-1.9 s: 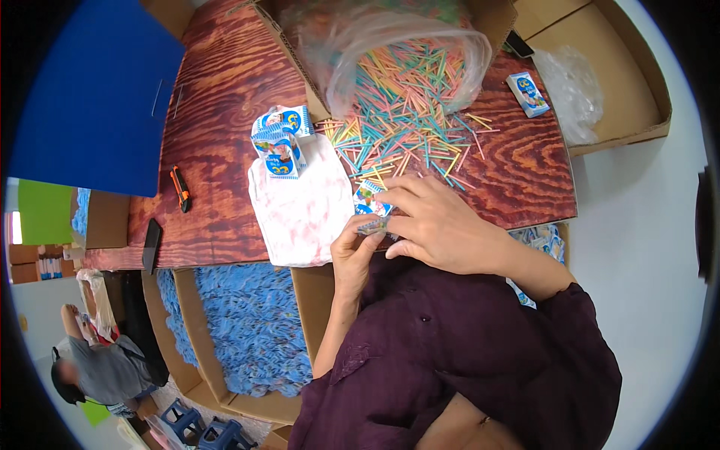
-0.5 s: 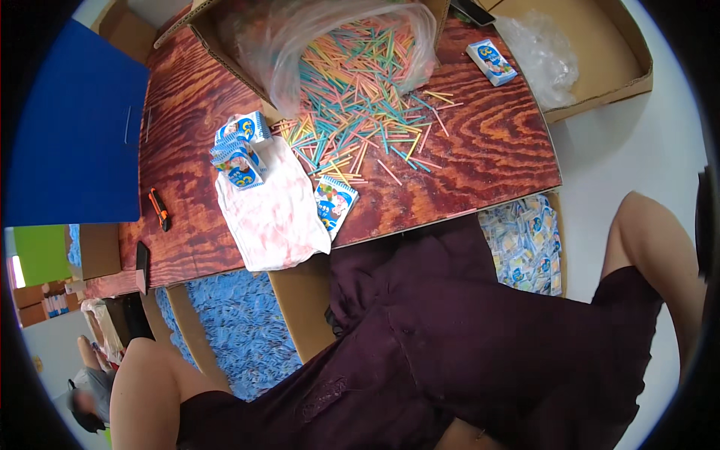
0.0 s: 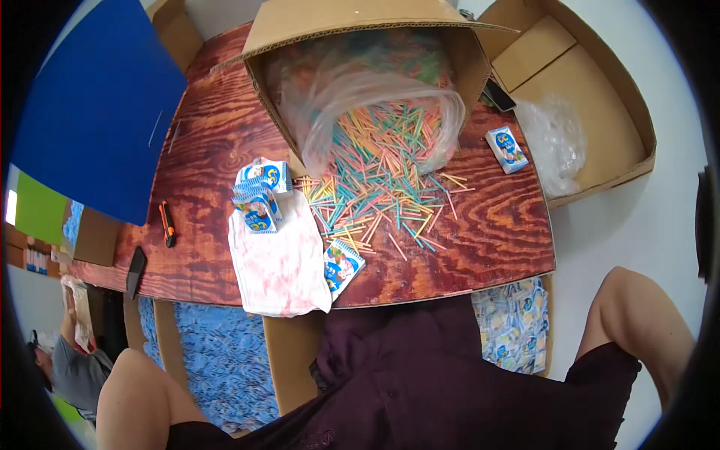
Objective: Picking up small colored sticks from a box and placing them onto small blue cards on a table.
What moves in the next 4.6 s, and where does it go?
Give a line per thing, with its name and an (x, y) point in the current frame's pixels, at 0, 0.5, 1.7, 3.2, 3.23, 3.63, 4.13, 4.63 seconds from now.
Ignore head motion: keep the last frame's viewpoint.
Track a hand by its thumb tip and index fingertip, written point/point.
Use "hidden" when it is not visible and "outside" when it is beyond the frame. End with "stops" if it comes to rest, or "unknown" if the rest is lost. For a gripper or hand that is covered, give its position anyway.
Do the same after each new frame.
blue and white printed packet: (341, 267) (341, 267) (340, 267) (303, 265) (302, 265) (300, 264) (299, 268) (310, 264)
bunch of colored sticks: hidden hidden hidden hidden hidden hidden (360, 169) (393, 154)
left hand: (114, 408)/(105, 402) (314, 301)/(295, 280) (325, 262)/(323, 257) (294, 267)/(301, 267) (293, 267)/(301, 267) (292, 267)/(300, 267) (291, 272)/(299, 273) (304, 270)/(308, 271)

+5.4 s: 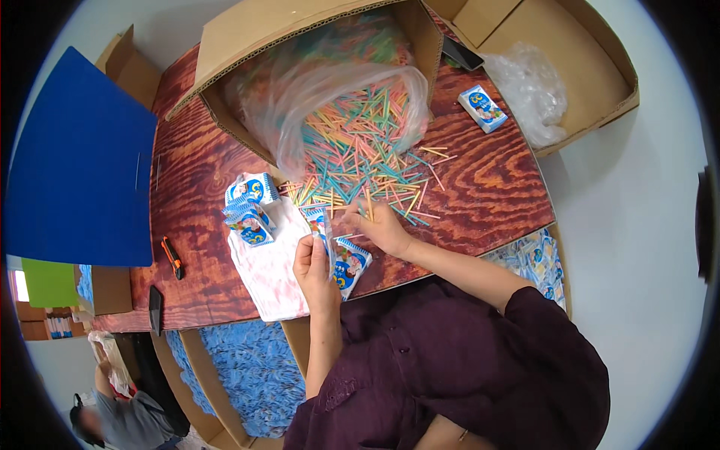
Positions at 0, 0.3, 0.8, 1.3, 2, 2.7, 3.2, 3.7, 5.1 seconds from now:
blue and white printed packet: (318, 227) (321, 235) (345, 218) (347, 211) (300, 241) (351, 271) (362, 271) (349, 261) (251, 235)
bunch of colored sticks: (367, 207) (362, 217) (370, 219) (379, 222) (370, 230) (380, 223) (363, 238) hidden hidden
left hand: (318, 241)/(322, 238) (320, 245)/(324, 241) (331, 219)/(335, 216) (337, 213)/(341, 211) (298, 255)/(301, 250) (337, 274)/(338, 272) (351, 272)/(352, 267) (336, 273)/(334, 262) (345, 268)/(337, 267)
right hand: (345, 216)/(346, 220) (346, 222)/(348, 223) (348, 226)/(345, 217) (356, 195)/(348, 206) (351, 239)/(351, 226) (366, 191)/(357, 204) (343, 208)/(329, 227) (369, 274)/(336, 239) (352, 249)/(354, 239)

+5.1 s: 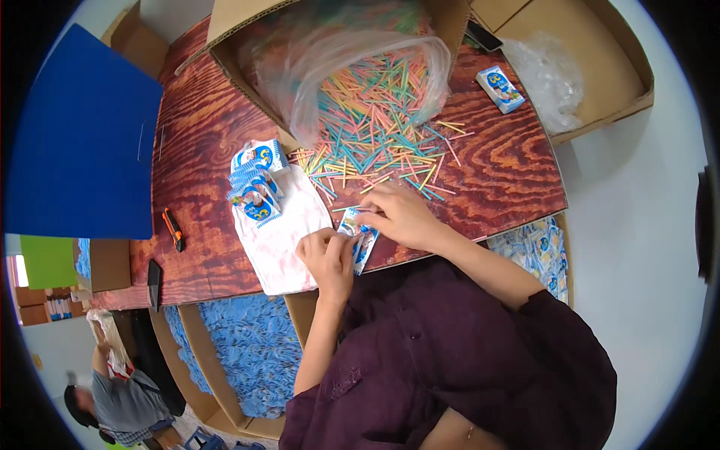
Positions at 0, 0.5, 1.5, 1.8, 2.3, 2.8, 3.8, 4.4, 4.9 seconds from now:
blue and white printed packet: (357, 236) (358, 230) (353, 219) (345, 219) (353, 218) (344, 217) (345, 205) (385, 208) (345, 223)
bunch of colored sticks: hidden hidden hidden hidden (378, 84) (374, 99) (386, 180) (397, 163) (391, 212)
left hand: (355, 240)/(348, 239) (341, 232)/(340, 233) (337, 227)/(337, 226) (335, 226)/(337, 224) (339, 225)/(343, 225) (334, 224)/(338, 225) (340, 213)/(347, 210) (379, 218)/(387, 217) (337, 233)/(343, 228)
right hand: (365, 219)/(368, 209) (358, 209)/(368, 209) (323, 60)/(323, 51) (330, 48)/(325, 45) (355, 63)/(344, 63) (371, 101)/(372, 108) (372, 177)/(373, 189) (380, 156)/(379, 170) (370, 216)/(372, 215)

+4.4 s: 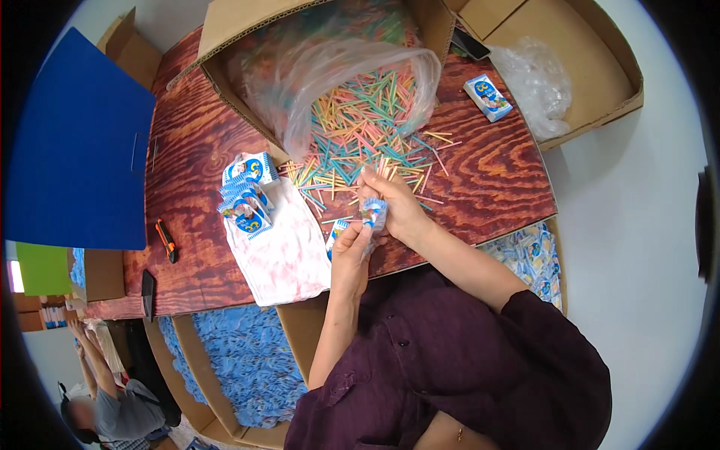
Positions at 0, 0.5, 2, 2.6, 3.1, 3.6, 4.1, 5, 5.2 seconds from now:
blue and white printed packet: (372, 219) (333, 236) (311, 246) (360, 252) (361, 251) (353, 249) (269, 245) (249, 222) (249, 222)
bunch of colored sticks: (384, 174) (379, 222) (384, 235) (389, 203) hidden hidden hidden hidden hidden
left hand: (367, 229)/(375, 228) (326, 244)/(332, 240) (311, 257)/(314, 252) (349, 258)/(355, 254) (352, 254)/(355, 247) (347, 257)/(346, 245) (257, 239)/(263, 234) (341, 252)/(337, 250) (339, 253)/(339, 249)
right hand: (367, 168)/(366, 182) (358, 227)/(361, 226) (368, 244)/(368, 232) (389, 164)/(376, 182) (358, 215)/(340, 228) (370, 255)/(338, 211) (356, 257)/(336, 229) (357, 235)/(356, 221) (348, 244)/(348, 233)

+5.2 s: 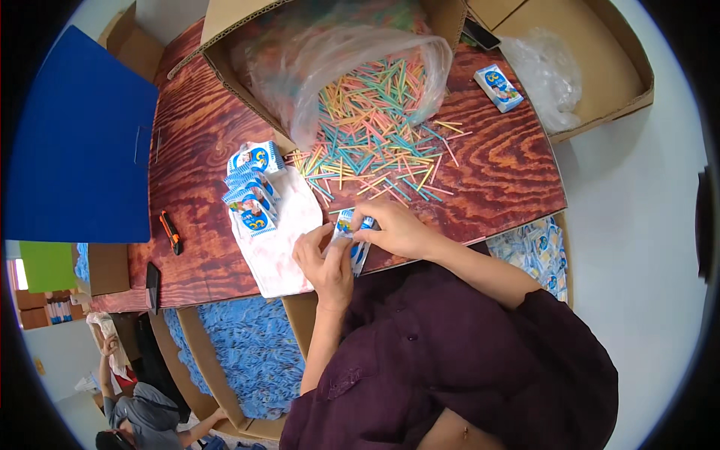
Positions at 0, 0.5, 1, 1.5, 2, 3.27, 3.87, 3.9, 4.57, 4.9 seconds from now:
blue and white printed packet: (352, 234) (356, 231) (354, 230) (341, 230) (331, 234) (331, 204) (339, 209) (338, 211) (354, 240) (354, 243)
bunch of colored sticks: hidden hidden hidden hidden (342, 100) (378, 178) (395, 220) (395, 220) (395, 230) (392, 234)
left hand: (346, 245)/(346, 240) (346, 237)/(342, 235) (344, 234)/(344, 233) (336, 235)/(337, 236) (328, 238)/(331, 237) (328, 212)/(333, 206) (329, 227)/(332, 219) (327, 230)/(331, 222) (345, 250)/(347, 245) (342, 254)/(346, 249)
right hand: (355, 235)/(355, 224) (364, 214)/(363, 211) (361, 208)/(367, 208) (334, 130)/(340, 118) (343, 97)/(346, 96) (372, 177)/(375, 179) (369, 227)/(375, 226) (370, 228)/(375, 226) (374, 241)/(378, 233) (371, 234)/(374, 233)

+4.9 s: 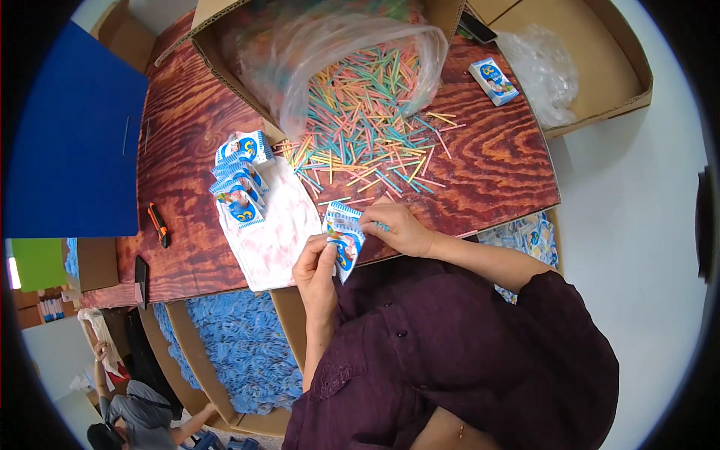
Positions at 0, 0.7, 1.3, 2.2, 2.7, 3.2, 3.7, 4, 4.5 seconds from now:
blue and white printed packet: (344, 237) (359, 237) (351, 233) (351, 250) (345, 244) (353, 240) (344, 245) (344, 245) (305, 243)
bunch of colored sticks: (382, 227) (377, 202) hidden hidden hidden hidden hidden hidden hidden
few pink and blue sticks: hidden hidden hidden (388, 186) (389, 183) (355, 240) hidden hidden hidden
left hand: (331, 247)/(335, 243) (349, 244)/(349, 240) (334, 238)/(334, 227) (358, 250)/(356, 237) (350, 247)/(347, 236) (352, 248)/(352, 237) (352, 251)/(352, 239) (353, 250)/(352, 238) (308, 244)/(306, 233)
right hand: (360, 227)/(364, 226) (372, 154)/(352, 176) (360, 248)/(336, 195) (404, 185)/(408, 181) (393, 181)/(399, 181) (375, 233)/(375, 226) (365, 256)/(361, 243) (366, 257)/(362, 242) (363, 238)/(347, 225)

